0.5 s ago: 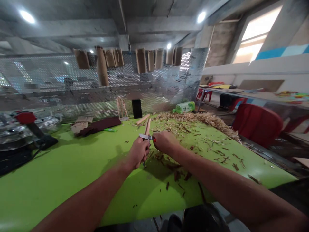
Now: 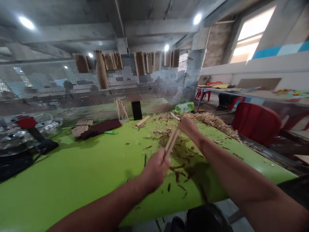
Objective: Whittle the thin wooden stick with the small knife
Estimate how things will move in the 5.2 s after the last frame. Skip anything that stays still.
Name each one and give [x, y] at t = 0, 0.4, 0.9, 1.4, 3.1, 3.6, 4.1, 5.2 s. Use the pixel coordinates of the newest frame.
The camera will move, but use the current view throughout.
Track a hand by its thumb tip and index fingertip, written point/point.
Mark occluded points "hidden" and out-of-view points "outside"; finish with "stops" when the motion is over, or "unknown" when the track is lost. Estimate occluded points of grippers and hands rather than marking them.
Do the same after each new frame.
thin wooden stick: [168, 149] [145, 141] [148, 140] [149, 140] [150, 141] [148, 141] [151, 145] [144, 139]
small red-handled knife: [180, 120] [156, 134] [156, 135] [156, 133] [160, 125] [165, 126] [165, 127] [156, 135]
left hand: [163, 152]/[165, 151] [150, 143]/[151, 140] [153, 141]/[155, 142] [153, 141]/[155, 141] [157, 147]/[159, 146] [151, 143]/[154, 143] [154, 141]/[155, 147] [150, 142]/[148, 141]
right hand: [177, 125]/[176, 125] [157, 136]/[157, 137] [158, 135]/[158, 136] [158, 132]/[158, 133] [167, 125]/[167, 126] [162, 128]/[159, 127] [158, 126]/[159, 129] [157, 137]/[157, 138]

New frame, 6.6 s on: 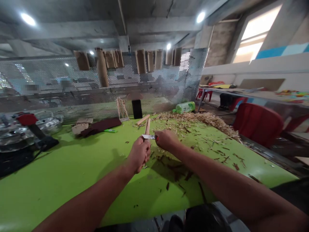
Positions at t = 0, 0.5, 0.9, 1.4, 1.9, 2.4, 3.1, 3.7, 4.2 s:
thin wooden stick: [146, 139] [168, 151] [144, 138] [149, 140] [150, 141] [146, 141] [165, 153] [145, 146] [167, 158]
small red-handled knife: [154, 137] [179, 120] [159, 131] [158, 131] [170, 120] [154, 135] [185, 120] [152, 136] [175, 120]
left hand: [151, 141]/[151, 142] [166, 153]/[166, 148] [149, 141]/[150, 137] [152, 142]/[154, 139] [154, 142]/[155, 139] [152, 140]/[150, 142] [166, 152]/[167, 151] [150, 140]/[150, 142] [169, 154]/[168, 152]
right hand: [157, 137]/[157, 139] [176, 126]/[177, 128] [159, 133]/[159, 134] [158, 132]/[159, 133] [172, 124]/[170, 125] [155, 136]/[156, 137] [181, 123]/[181, 125] [155, 137]/[156, 139] [175, 126]/[174, 127]

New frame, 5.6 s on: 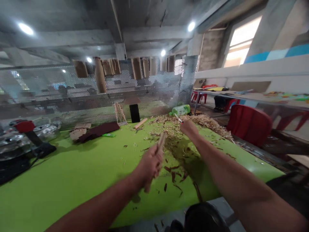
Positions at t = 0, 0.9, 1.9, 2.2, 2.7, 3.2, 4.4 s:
thin wooden stick: [156, 158] [143, 155] [143, 154] [158, 165] [142, 153] [154, 163] [146, 155]
small red-handled knife: [182, 121] [155, 132] [152, 136] [176, 123] [152, 136] [169, 122] [170, 125]
left hand: [163, 152]/[163, 147] [154, 148]/[154, 142] [148, 143]/[150, 142] [163, 154]/[163, 147] [149, 144]/[149, 144] [159, 151]/[160, 145] [153, 146]/[154, 142]
right hand: [179, 125]/[179, 126] [159, 131]/[160, 133] [153, 136]/[154, 137] [175, 128]/[174, 128] [153, 137]/[154, 139] [168, 129]/[169, 129] [164, 125]/[164, 129]

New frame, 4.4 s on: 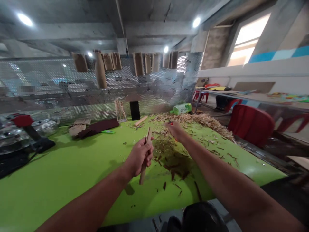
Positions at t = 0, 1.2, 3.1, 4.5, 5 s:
thin wooden stick: [146, 153] [144, 138] [166, 152] [156, 140] [145, 140]
small red-handled knife: [171, 123] [150, 139] [176, 118] [177, 122] [153, 134]
left hand: [154, 144]/[155, 140] [150, 144]/[148, 144] [164, 153]/[163, 148] [160, 150]/[161, 144] [149, 141]/[150, 139]
right hand: [165, 123]/[165, 127] [152, 139]/[153, 142] [170, 125]/[171, 125] [177, 124]/[175, 125] [155, 135]/[155, 136]

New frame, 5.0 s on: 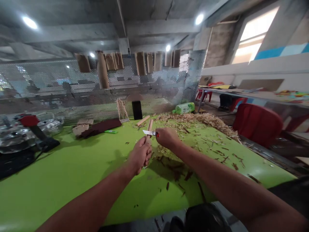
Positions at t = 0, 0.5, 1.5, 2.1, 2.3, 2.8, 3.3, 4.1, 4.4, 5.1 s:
thin wooden stick: [147, 140] [158, 141] [165, 147] [151, 152] [146, 152] [143, 152] [145, 151] [150, 155] [143, 151] [144, 154]
small red-handled knife: [155, 133] [181, 118] [185, 119] [163, 128] [159, 131] [153, 137] [160, 130] [175, 122] [158, 132] [155, 131]
left hand: [151, 141]/[153, 139] [161, 148]/[162, 146] [169, 155]/[171, 155] [158, 148]/[158, 149] [153, 141]/[152, 142] [149, 140]/[150, 140] [150, 142]/[151, 139] [158, 147]/[158, 141] [150, 141]/[150, 139] [150, 141]/[151, 137]
right hand: [157, 135]/[158, 136] [180, 122]/[179, 123] [184, 122]/[183, 122] [158, 134]/[151, 129] [156, 134]/[152, 133] [156, 136]/[156, 138] [161, 132]/[161, 133] [176, 125]/[175, 126] [159, 134]/[159, 135] [156, 131]/[157, 133]

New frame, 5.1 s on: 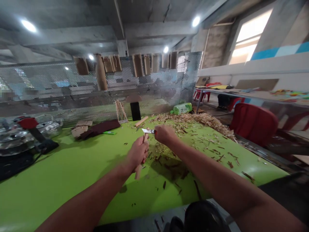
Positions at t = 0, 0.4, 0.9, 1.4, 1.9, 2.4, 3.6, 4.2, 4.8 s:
thin wooden stick: [142, 155] [142, 149] [143, 155] [146, 137] [142, 132] [147, 137] [132, 134] [144, 136] [149, 140]
small red-handled knife: [154, 131] [169, 121] [158, 130] [166, 127] [149, 138] hidden [154, 132] [150, 137] [173, 119]
left hand: [148, 142]/[149, 138] [149, 142]/[151, 136] [148, 141]/[152, 144] [149, 144]/[148, 142] [146, 142]/[145, 137] [149, 147]/[152, 141] [137, 137]/[137, 133] [149, 143]/[147, 145] [154, 146]/[155, 143]
right hand: [154, 132]/[155, 133] [171, 124]/[170, 125] [150, 131]/[154, 134] [158, 124]/[159, 128] [152, 140]/[152, 143] unknown

